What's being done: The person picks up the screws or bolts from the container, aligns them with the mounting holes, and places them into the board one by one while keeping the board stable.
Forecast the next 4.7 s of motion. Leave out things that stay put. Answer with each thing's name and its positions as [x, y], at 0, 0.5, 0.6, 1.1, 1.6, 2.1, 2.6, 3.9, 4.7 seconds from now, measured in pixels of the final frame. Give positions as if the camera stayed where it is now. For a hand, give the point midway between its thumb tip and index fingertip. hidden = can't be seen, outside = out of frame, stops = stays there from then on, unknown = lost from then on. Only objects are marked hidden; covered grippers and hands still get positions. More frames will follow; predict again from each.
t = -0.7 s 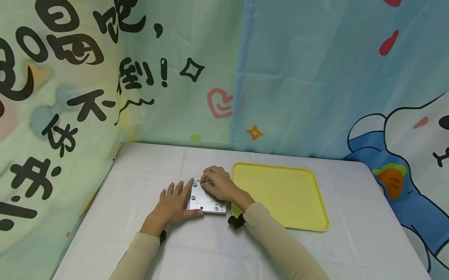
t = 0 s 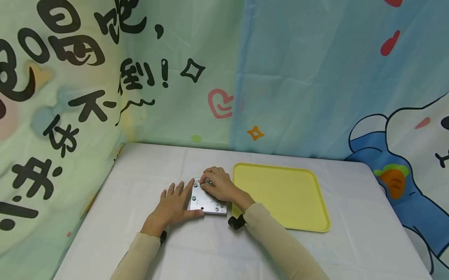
right hand: [217, 182] [221, 180] [222, 180] [221, 180] [228, 180] [253, 179] [261, 187] [258, 196] [260, 194]

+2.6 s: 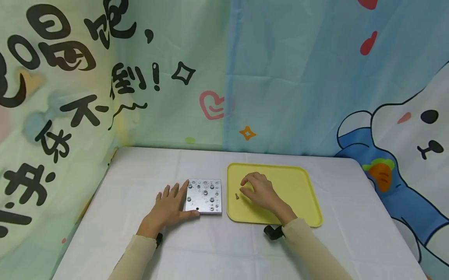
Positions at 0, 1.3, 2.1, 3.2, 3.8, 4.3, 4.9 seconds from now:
small silver screw: [237, 197] [236, 195] [237, 195] [225, 180] [219, 181] stops
right hand: [255, 185] [252, 194] [254, 192] [243, 179] [237, 179] stops

